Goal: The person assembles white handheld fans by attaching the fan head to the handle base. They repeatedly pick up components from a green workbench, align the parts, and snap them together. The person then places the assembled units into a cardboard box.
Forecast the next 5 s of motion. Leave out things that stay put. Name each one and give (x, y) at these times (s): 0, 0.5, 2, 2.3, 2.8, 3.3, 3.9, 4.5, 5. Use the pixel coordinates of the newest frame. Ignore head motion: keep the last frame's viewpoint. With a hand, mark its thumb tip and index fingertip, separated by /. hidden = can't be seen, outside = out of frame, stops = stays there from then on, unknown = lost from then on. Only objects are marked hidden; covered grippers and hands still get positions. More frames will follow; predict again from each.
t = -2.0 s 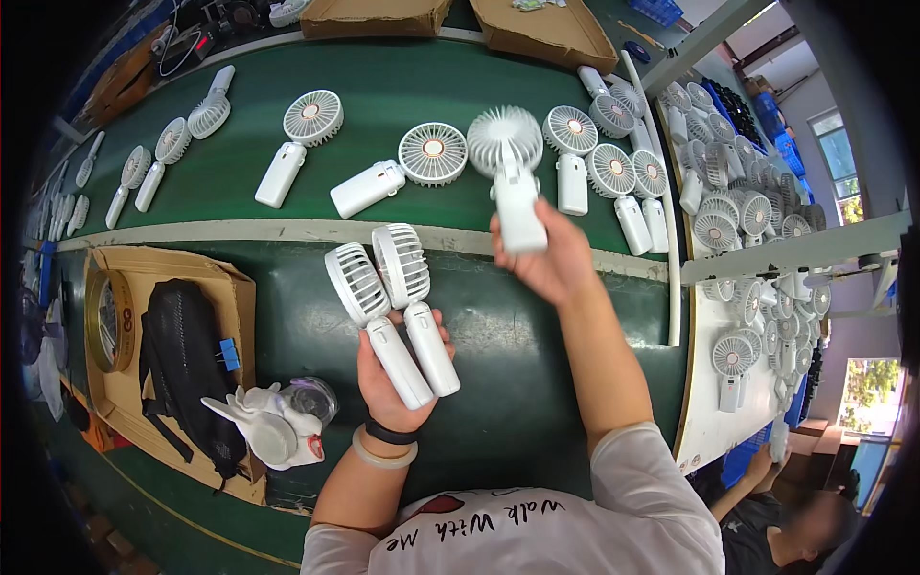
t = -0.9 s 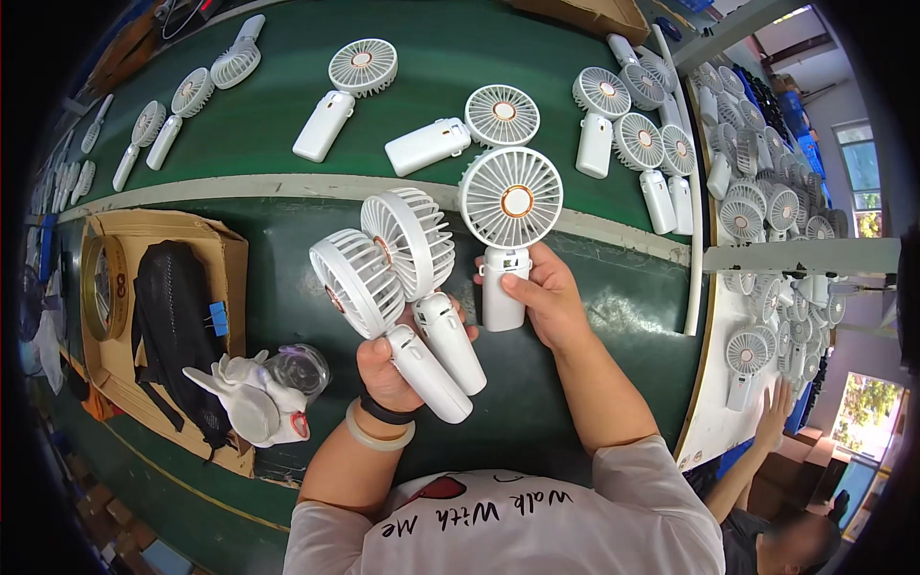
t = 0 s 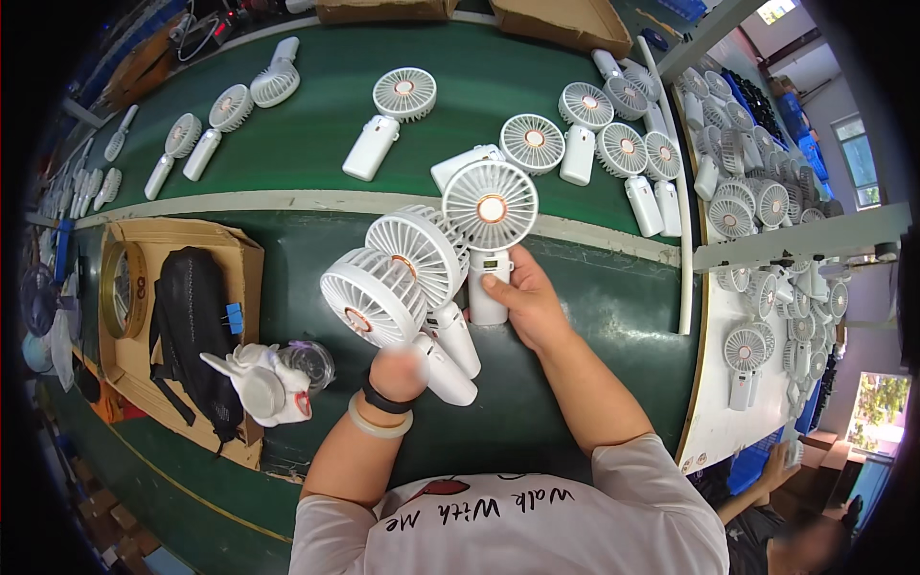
pair of white handheld fans: (410, 302) (575, 289) (758, 356) (770, 342) (761, 340) hidden hidden hidden hidden
white handheld fan: (490, 240) (650, 325) (780, 368) (792, 336) hidden hidden hidden hidden hidden
white handheld fan: (502, 155) (502, 155) (598, 295) (591, 279) (548, 271) (525, 245) (503, 235) outside hidden
white handheld fan: hidden hidden hidden hidden (800, 389) (616, 111) hidden hidden hidden
white handheld fan: (391, 118) (391, 118) (391, 118) (391, 118) (391, 118) (391, 118) (391, 118) (391, 118) (508, 276)
left hand: (411, 357)/(429, 278) (549, 361)/(544, 293) (556, 334)/(587, 328) (562, 328)/(588, 305) (557, 327)/(555, 276) (536, 280)/(532, 250) (526, 274)/(515, 235) (526, 287)/(529, 258) (514, 275)/(544, 251)
right hand: (483, 281)/(478, 243) (665, 383)/(568, 303) (796, 371)/(783, 345) (800, 338)/(788, 337) (760, 390)/(779, 395) (620, 130)/(623, 116) (545, 261)/(534, 245) (541, 107)/(570, 87) (581, 286)/(527, 297)

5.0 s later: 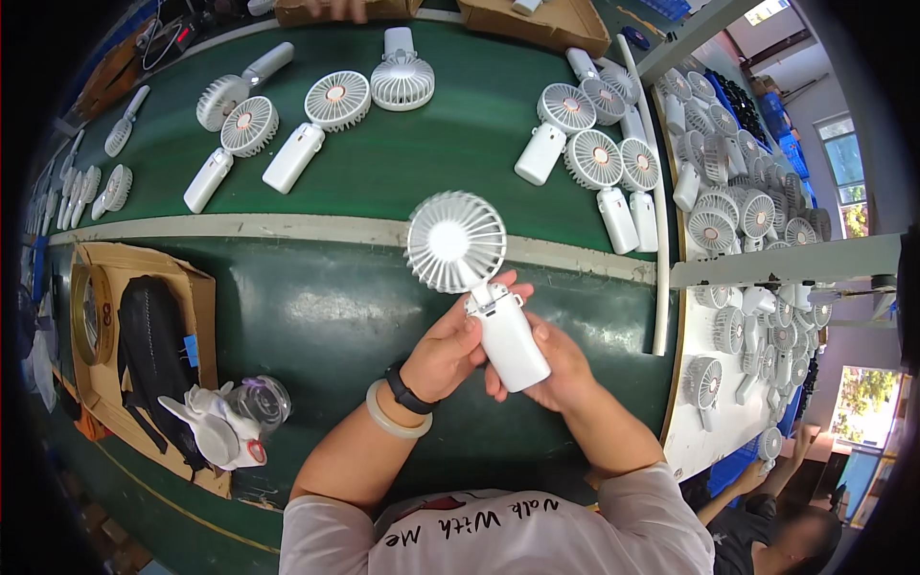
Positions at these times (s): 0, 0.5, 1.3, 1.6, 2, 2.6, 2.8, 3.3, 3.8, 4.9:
white handheld fan: (477, 287) (478, 270) (472, 273) (476, 274) (474, 271) (472, 269) (448, 259) (436, 274) stops
white handheld fan: (605, 185) (605, 185) (565, 223) (566, 227) (557, 230) (550, 247) (545, 239) (537, 248) (463, 244) (461, 248)
white handheld fan: (555, 128) (555, 128) (555, 128) (555, 128) (555, 128) (555, 128) (555, 128) (555, 128) (555, 128) (550, 245)
left hand: (473, 310)/(508, 277) (500, 326)/(488, 273) (486, 318)/(480, 274) (487, 317)/(481, 272) (485, 317)/(481, 273) (475, 310)/(473, 270) (491, 323)/(458, 260) (491, 348)/(473, 307) (459, 334)/(456, 253) (461, 335)/(452, 260)
right hand: (547, 320)/(490, 329) (591, 212)/(617, 184) (600, 258)/(547, 232) (603, 257)/(547, 233) (596, 256)/(540, 239) (583, 275)/(545, 251) (558, 271)/(551, 240) (531, 287)/(529, 248) (571, 199)/(597, 175) (544, 285)/(535, 254)

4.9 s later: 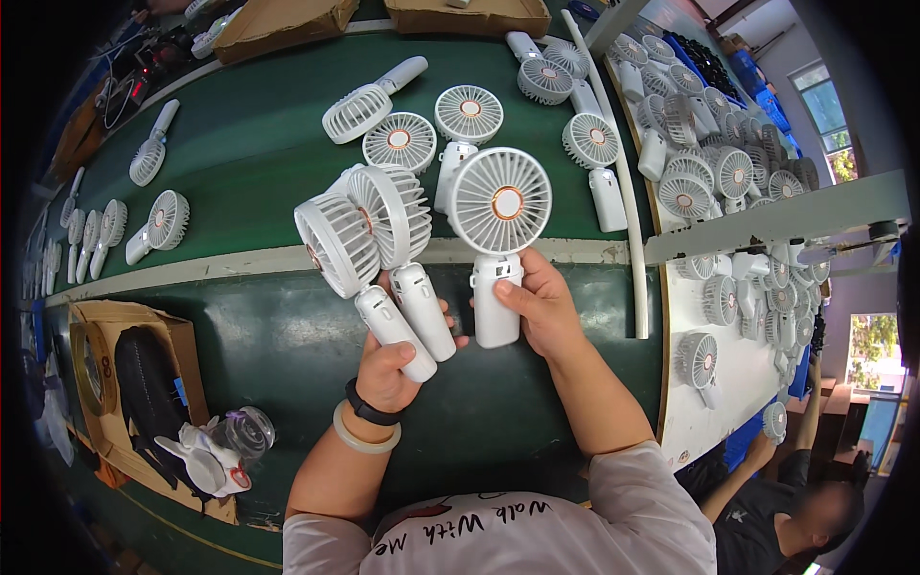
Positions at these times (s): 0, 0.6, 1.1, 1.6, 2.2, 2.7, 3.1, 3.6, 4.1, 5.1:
white handheld fan: (362, 287) (380, 294) (415, 303) (632, 327) (681, 368) (727, 399) (739, 389) (753, 355) (762, 400) hidden
white handheld fan: (405, 259) (427, 263) (449, 271) (593, 299) (652, 340) (713, 368) (733, 355) (747, 340) (772, 371) hidden
white handheld fan: (499, 241) (501, 240) (474, 234) (586, 307) (678, 364) (759, 384) (773, 367) (764, 344) hidden hidden
white handheld fan: (381, 161) (381, 161) (381, 161) (381, 161) (466, 267) (459, 321) (444, 323) (451, 320) (457, 303) (410, 254)
white handheld fan: (374, 99) (374, 99) (374, 99) (374, 99) (374, 99) (374, 99) (374, 99) (374, 99) (374, 99) (484, 93)
left hand: (412, 348)/(403, 271) (454, 365)/(436, 275) (475, 377)/(472, 301) (447, 222)/(422, 167) (435, 315)/(461, 297) (445, 375)/(459, 340) (427, 347)/(446, 346) (435, 344)/(452, 342) (426, 317)/(460, 327) (374, 289)/(437, 274)
right hand: (497, 285)/(488, 253) (497, 281)/(492, 247) (487, 299)/(470, 251) (654, 349)/(565, 300) (694, 394)/(629, 345) (727, 432)/(683, 360) (745, 412)/(713, 341) (749, 354)/(737, 340) (756, 392)/(762, 381) (455, 98)/(472, 72)

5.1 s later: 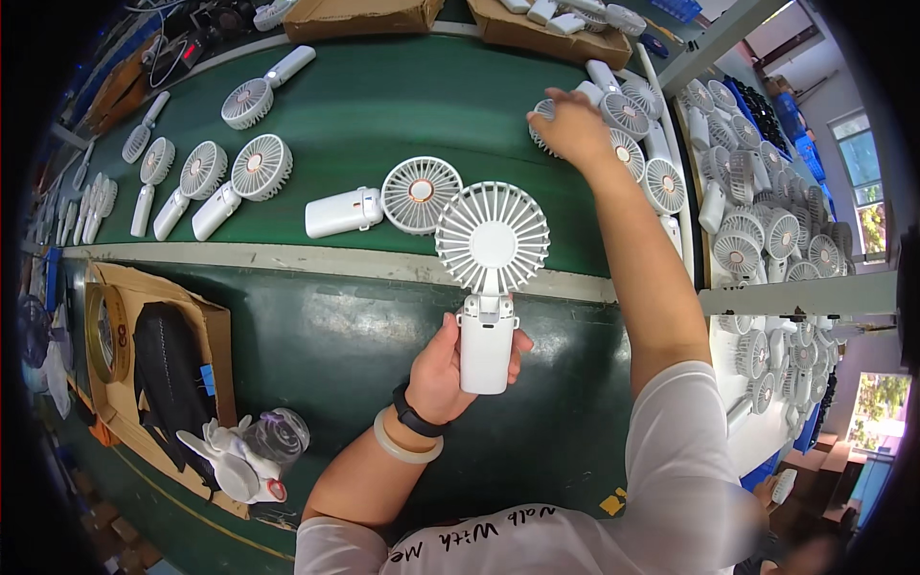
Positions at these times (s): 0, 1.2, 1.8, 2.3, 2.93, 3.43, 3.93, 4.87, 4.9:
white handheld fan: (490, 283) (473, 306) (470, 302) (437, 289) (438, 310) (451, 313) (449, 311) (458, 316) (459, 316)
white handheld fan: (563, 118) (588, 258) (571, 262) (550, 275) (534, 278) (509, 297) (502, 291) (514, 295) (513, 296)
white handheld fan: (387, 203) (387, 203) (387, 203) (387, 203) (387, 203) (561, 198) (593, 270) (589, 292) (587, 290)
left hand: (441, 310)/(507, 302) (493, 344)/(485, 294) (490, 339)/(480, 290) (478, 334)/(441, 280) (493, 368)/(484, 294) (470, 390)/(492, 296) (482, 384)/(486, 293) (489, 389)/(489, 300) (491, 389)/(491, 302)
right hand: (532, 116)/(550, 92) (624, 280)/(561, 256) (615, 276)/(544, 261) (537, 311)/(534, 271) (529, 315)/(524, 273) (507, 228)/(523, 199) (612, 287)/(565, 267) (554, 316)/(554, 280) (554, 317)/(553, 281)

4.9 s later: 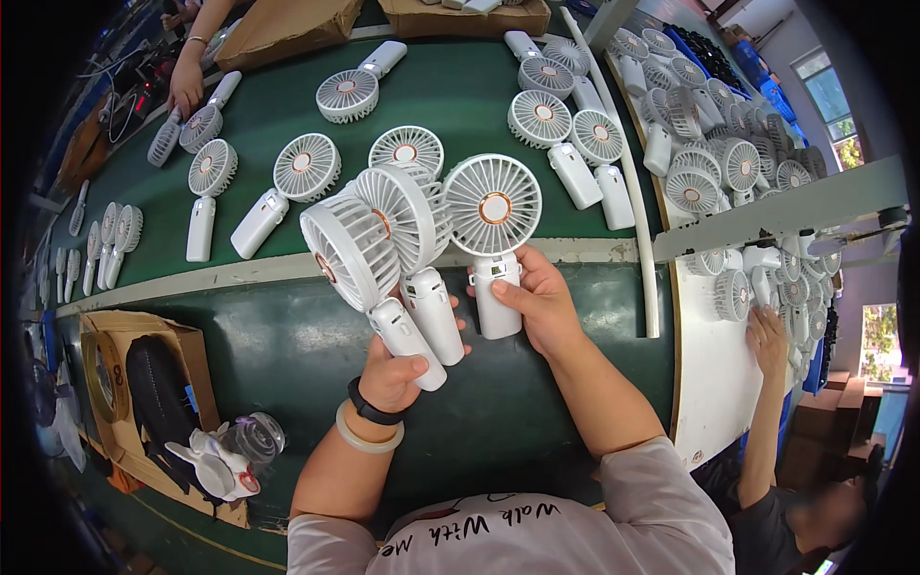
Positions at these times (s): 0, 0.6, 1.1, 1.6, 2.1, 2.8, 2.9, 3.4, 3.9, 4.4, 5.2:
white handheld fan: (372, 290) (436, 332) (589, 246) (599, 250) (718, 395) (725, 355) stops
white handheld fan: (414, 260) (458, 274) (548, 229) (563, 231) (724, 372) (747, 350) stops
white handheld fan: (493, 243) (426, 226) (510, 225) (546, 226) (731, 360) hidden hidden hidden hidden hidden hidden
white handheld fan: (385, 171) (385, 171) (432, 178) (432, 226) (468, 324) (382, 319) (376, 315) (370, 314) (382, 309) (380, 310) (364, 310)
white handheld fan: (289, 191) (289, 191) (289, 191) (289, 191) (289, 191) (289, 191) (364, 186) (398, 235) (430, 243) (453, 92) hidden
white handheld fan: (208, 194) (208, 194) (208, 194) (208, 194) (208, 194) (208, 194) (208, 194) (208, 194) (208, 194) (208, 194) (370, 164)
left hand: (429, 362)/(427, 279) (483, 386)/(477, 312) (419, 240)/(399, 198) (381, 285)/(421, 257) (445, 366)/(472, 315) (434, 344)/(431, 306) (436, 344)/(428, 302) (433, 339)/(423, 299) (427, 342)/(413, 296) (434, 339)/(425, 302) (431, 345)/(424, 307)
right hand: (492, 284)/(489, 249) (458, 380)/(460, 270) (624, 268)/(529, 237) (629, 281)/(536, 234) (696, 436)/(715, 394) (443, 248)/(436, 216) (401, 221)/(395, 188) (460, 268)/(470, 214) (477, 267)/(473, 237) (480, 97)/(475, 100) (440, 178)/(454, 142)

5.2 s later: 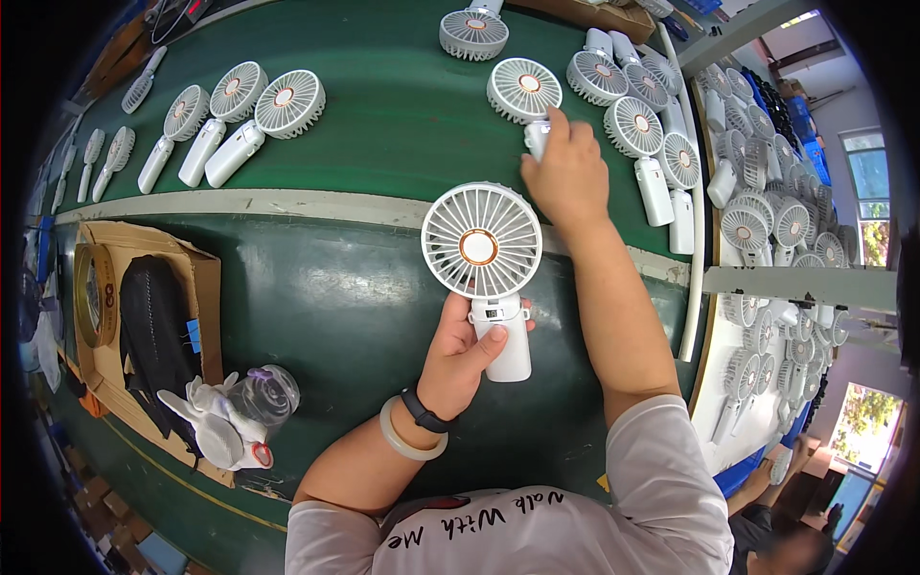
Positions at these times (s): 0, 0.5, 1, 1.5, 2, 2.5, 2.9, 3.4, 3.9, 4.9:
white handheld fan: (489, 277) (497, 278) (499, 286) (490, 307) (470, 270) (437, 292) (459, 288) (443, 287) (422, 286) (462, 323)
white handheld fan: (533, 118) (618, 236) (643, 231) (682, 250) (663, 251) (662, 255) (588, 276) (583, 282) (540, 260) (601, 353)
white handheld fan: (644, 155) (644, 155) (644, 155) (644, 155) (644, 155) (644, 155) (650, 158) (623, 191) (580, 222) (594, 253)
left hand: (504, 325)/(499, 283) (510, 329)/(501, 275) (502, 338)/(510, 289) (466, 346)/(515, 319) (511, 347)/(492, 277) (508, 363)/(498, 291) (511, 372)/(506, 292) (494, 370)/(492, 276) (489, 353)/(476, 280) (530, 391)/(516, 290)
right hand: (528, 154)/(550, 123) (634, 256)/(578, 219) (631, 248)/(572, 223) (573, 270)/(558, 230) (563, 272)/(556, 238) (557, 277)/(555, 243) (618, 194)/(648, 168) (670, 228)/(611, 214) (567, 266)/(562, 228) (576, 302)/(581, 254)

